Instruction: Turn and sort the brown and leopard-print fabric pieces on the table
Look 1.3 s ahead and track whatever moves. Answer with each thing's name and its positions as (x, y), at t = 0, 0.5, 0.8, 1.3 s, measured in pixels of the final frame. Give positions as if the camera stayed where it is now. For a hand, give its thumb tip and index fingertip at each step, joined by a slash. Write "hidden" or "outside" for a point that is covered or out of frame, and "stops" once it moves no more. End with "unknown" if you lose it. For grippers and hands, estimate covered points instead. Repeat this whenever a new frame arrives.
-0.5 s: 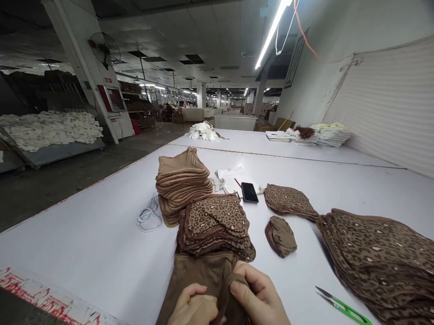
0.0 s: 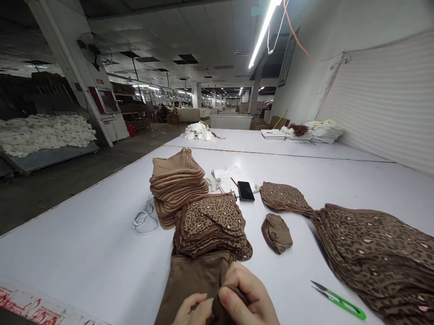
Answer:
brown fabric piece: (222, 305) (211, 297) (197, 294) (194, 292)
right hand: (222, 291)/(223, 307) (234, 260)/(216, 263) (234, 261)/(232, 273) (218, 260)/(218, 270)

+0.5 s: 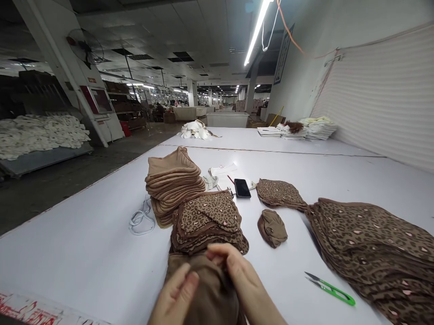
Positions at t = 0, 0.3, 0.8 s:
brown fabric piece: (207, 291) (194, 289) (191, 287)
left hand: (195, 269)/(199, 272) (168, 255)/(163, 264) (193, 282)/(193, 273)
right hand: (228, 254)/(211, 257) (230, 256)/(228, 268) (214, 256)/(214, 265)

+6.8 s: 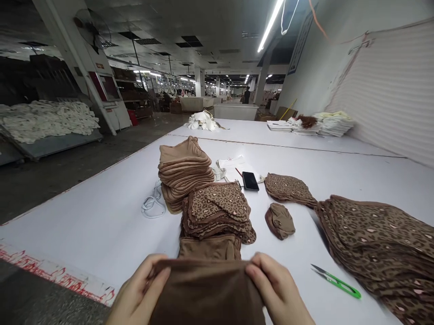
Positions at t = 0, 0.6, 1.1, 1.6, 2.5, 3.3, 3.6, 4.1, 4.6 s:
brown fabric piece: (207, 293) (210, 282) (217, 273) (217, 273) (217, 273) (217, 273) (217, 273) (217, 273) hidden
brown fabric piece: (280, 220) (280, 220) (280, 220) (281, 216) (298, 296) (239, 282) (243, 287) (233, 286) (224, 289)
left hand: (169, 268)/(170, 262) (189, 244)/(185, 229) unknown
right hand: (248, 260)/(252, 282) (233, 248)/(229, 226) (223, 301)/(217, 273) (272, 222)/(274, 216) (315, 253)/(306, 257) (268, 306)/(254, 309) (263, 267)/(253, 267) (247, 270)/(238, 266) (270, 273)/(261, 261)

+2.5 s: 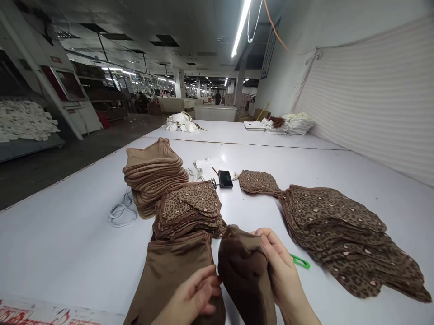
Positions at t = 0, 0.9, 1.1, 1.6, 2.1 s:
brown fabric piece: (245, 274) (194, 272) (195, 275) (186, 277) (173, 280)
left hand: (207, 282)/(218, 266) (189, 242)/(190, 236) (182, 259)/(185, 255) unknown
right hand: (261, 235)/(256, 240) (216, 287)/(206, 294) (213, 254)/(207, 256) (203, 260)/(194, 257) (221, 258)/(215, 250)

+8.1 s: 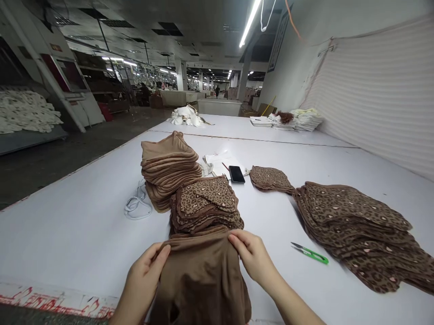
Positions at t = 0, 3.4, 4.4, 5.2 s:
brown fabric piece: (200, 280) (213, 261) (200, 270) (196, 264)
stack of brown fabric pieces: (203, 293) (203, 293) (203, 293) (199, 269)
left hand: (168, 248)/(168, 256) (162, 248)/(162, 255) (177, 281)/(185, 272) (177, 279)/(169, 258)
right hand: (230, 234)/(225, 244) (251, 232)/(267, 244) (237, 270)/(224, 259) (224, 263)/(226, 244)

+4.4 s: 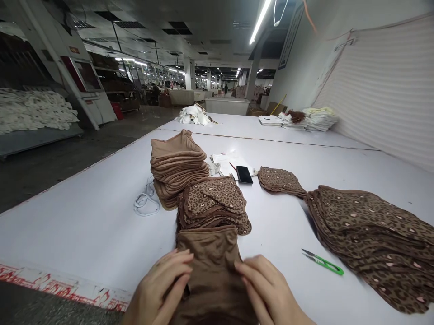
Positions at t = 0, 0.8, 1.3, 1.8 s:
brown fabric piece: (210, 275) (204, 266) (119, 262) (102, 230)
stack of brown fabric pieces: (210, 284) (206, 271) (124, 266) (110, 233)
left hand: (184, 283)/(193, 274) (184, 279)/(176, 256) (103, 262)/(105, 248) unknown
right hand: (247, 278)/(233, 264) (231, 267)/(233, 247) (151, 272)/(163, 241) (217, 191)/(220, 180)

